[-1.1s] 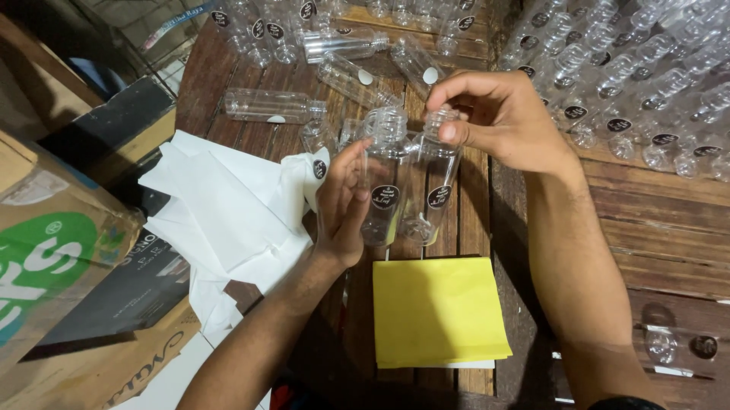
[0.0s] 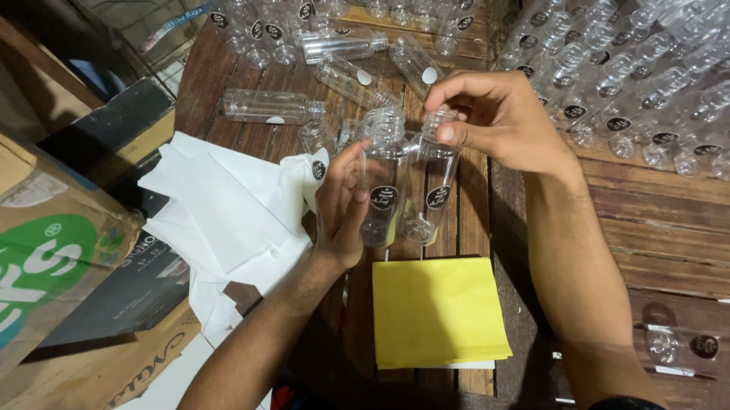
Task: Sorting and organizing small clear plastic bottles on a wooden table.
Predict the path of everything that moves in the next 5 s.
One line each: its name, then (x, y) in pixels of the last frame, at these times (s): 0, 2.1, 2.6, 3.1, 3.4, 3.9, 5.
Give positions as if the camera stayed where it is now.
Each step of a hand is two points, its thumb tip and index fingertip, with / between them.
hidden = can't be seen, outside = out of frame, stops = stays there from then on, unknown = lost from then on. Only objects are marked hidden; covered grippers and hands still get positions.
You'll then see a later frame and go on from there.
clear plastic bottle with black label: (382, 180) hidden hidden (329, 196) (312, 173) (314, 148) (360, 156)
clear plastic bottle with black label: (432, 180) (577, 104) (578, 103) (567, 105) (567, 105) (567, 105) hidden
clear plastic bottle with black label: hidden (372, 150) (372, 150) (372, 150) (372, 150) (375, 149) (417, 166)
right hand: (434, 136)/(426, 111) (596, 104)/(591, 84) (591, 106)/(587, 83) (598, 79)/(599, 39) (454, 107)/(436, 67) (389, 127)/(359, 117) (437, 116)/(403, 87)

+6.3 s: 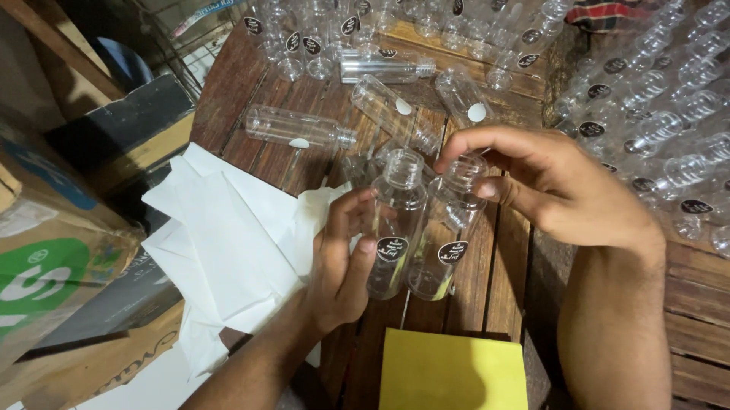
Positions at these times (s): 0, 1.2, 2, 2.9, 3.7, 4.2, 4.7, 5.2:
right hand: (500, 182)/(447, 156) (490, 187)/(442, 158) (494, 186)/(442, 161) (487, 184)/(439, 164) stops

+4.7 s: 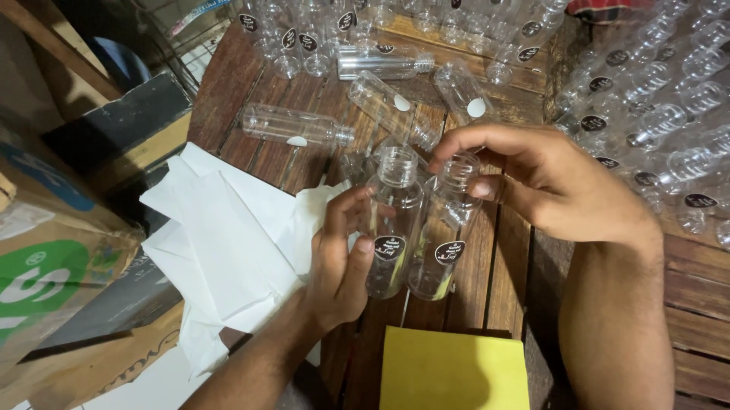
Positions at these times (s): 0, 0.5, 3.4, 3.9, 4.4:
clear plastic bottle with black label: (392, 223) (392, 223) hidden hidden (359, 227)
clear plastic bottle with black label: (443, 228) (441, 228) (687, 197) stops
right hand: (493, 180)/(437, 161) (485, 180)/(436, 165) outside outside outside

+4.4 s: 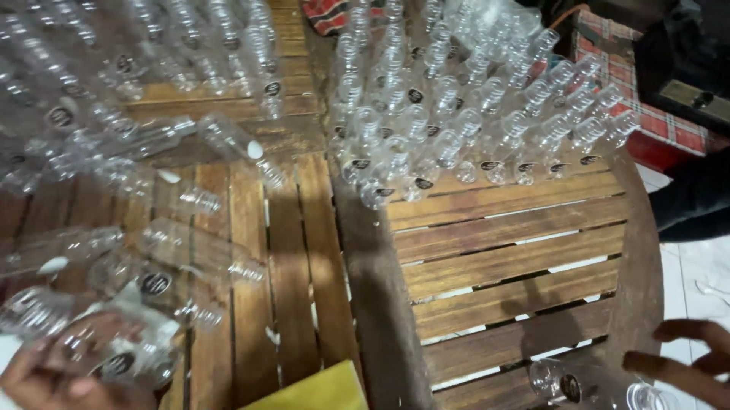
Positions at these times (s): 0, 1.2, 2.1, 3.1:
clear plastic bottle with black label: (97, 342) (29, 358) outside outside
clear plastic bottle with black label: (593, 387) (47, 360) (25, 359) (45, 356)
left hand: (79, 381)/(49, 341) outside/(12, 328) outside outside
right hand: outside/(623, 362) (57, 290)/outside (31, 288)/outside (28, 298)/outside

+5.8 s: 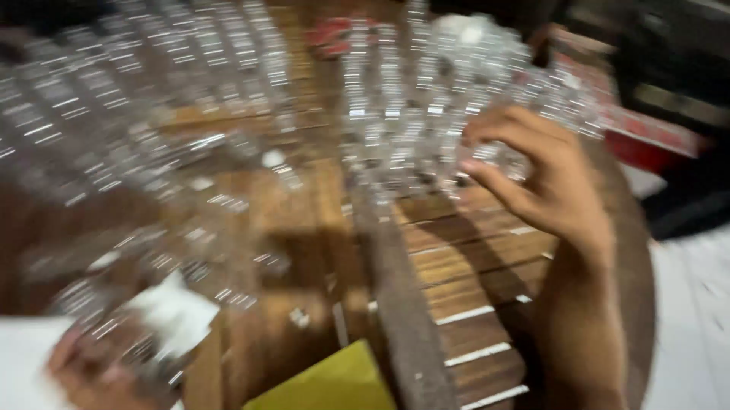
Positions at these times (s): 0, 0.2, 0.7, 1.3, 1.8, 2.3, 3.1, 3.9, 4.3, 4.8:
clear plastic bottle with black label: hidden (111, 346) (110, 361) (117, 364) (129, 359) (195, 290) (226, 284) stops
clear plastic bottle with black label: hidden (206, 263) (209, 264) (213, 257) (297, 299) (292, 288) (303, 273) (294, 277) (286, 279) (283, 283)
right hand: (459, 169)/(463, 144) (386, 238)/(379, 216) (265, 289)/(260, 266) (275, 271)/(267, 264) (310, 251)/(295, 221) (315, 251)/(289, 209) (316, 223)/(289, 198) (306, 224)/(282, 200) (297, 228)/(274, 207) (293, 231)/(268, 209)

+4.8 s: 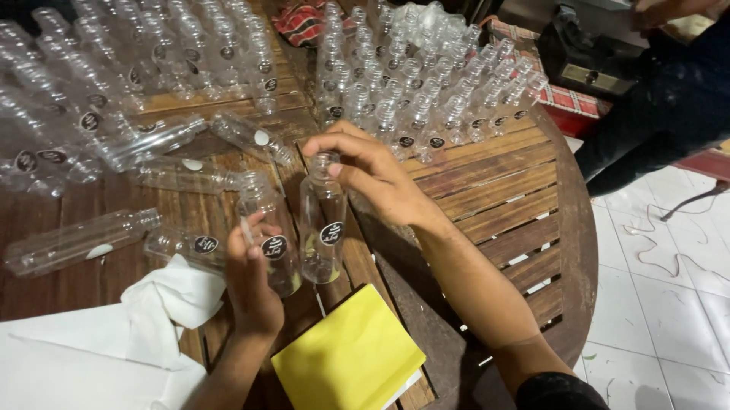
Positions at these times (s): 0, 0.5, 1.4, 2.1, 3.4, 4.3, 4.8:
clear plastic bottle with black label: (268, 235) (268, 237) (274, 239) (278, 241) stops
right hand: (330, 169)/(306, 152) (319, 183)/(290, 166) (313, 184)/(285, 168) (316, 179)/(293, 166) (318, 182)/(294, 167) (314, 187)/(293, 174) (317, 186)/(294, 174)

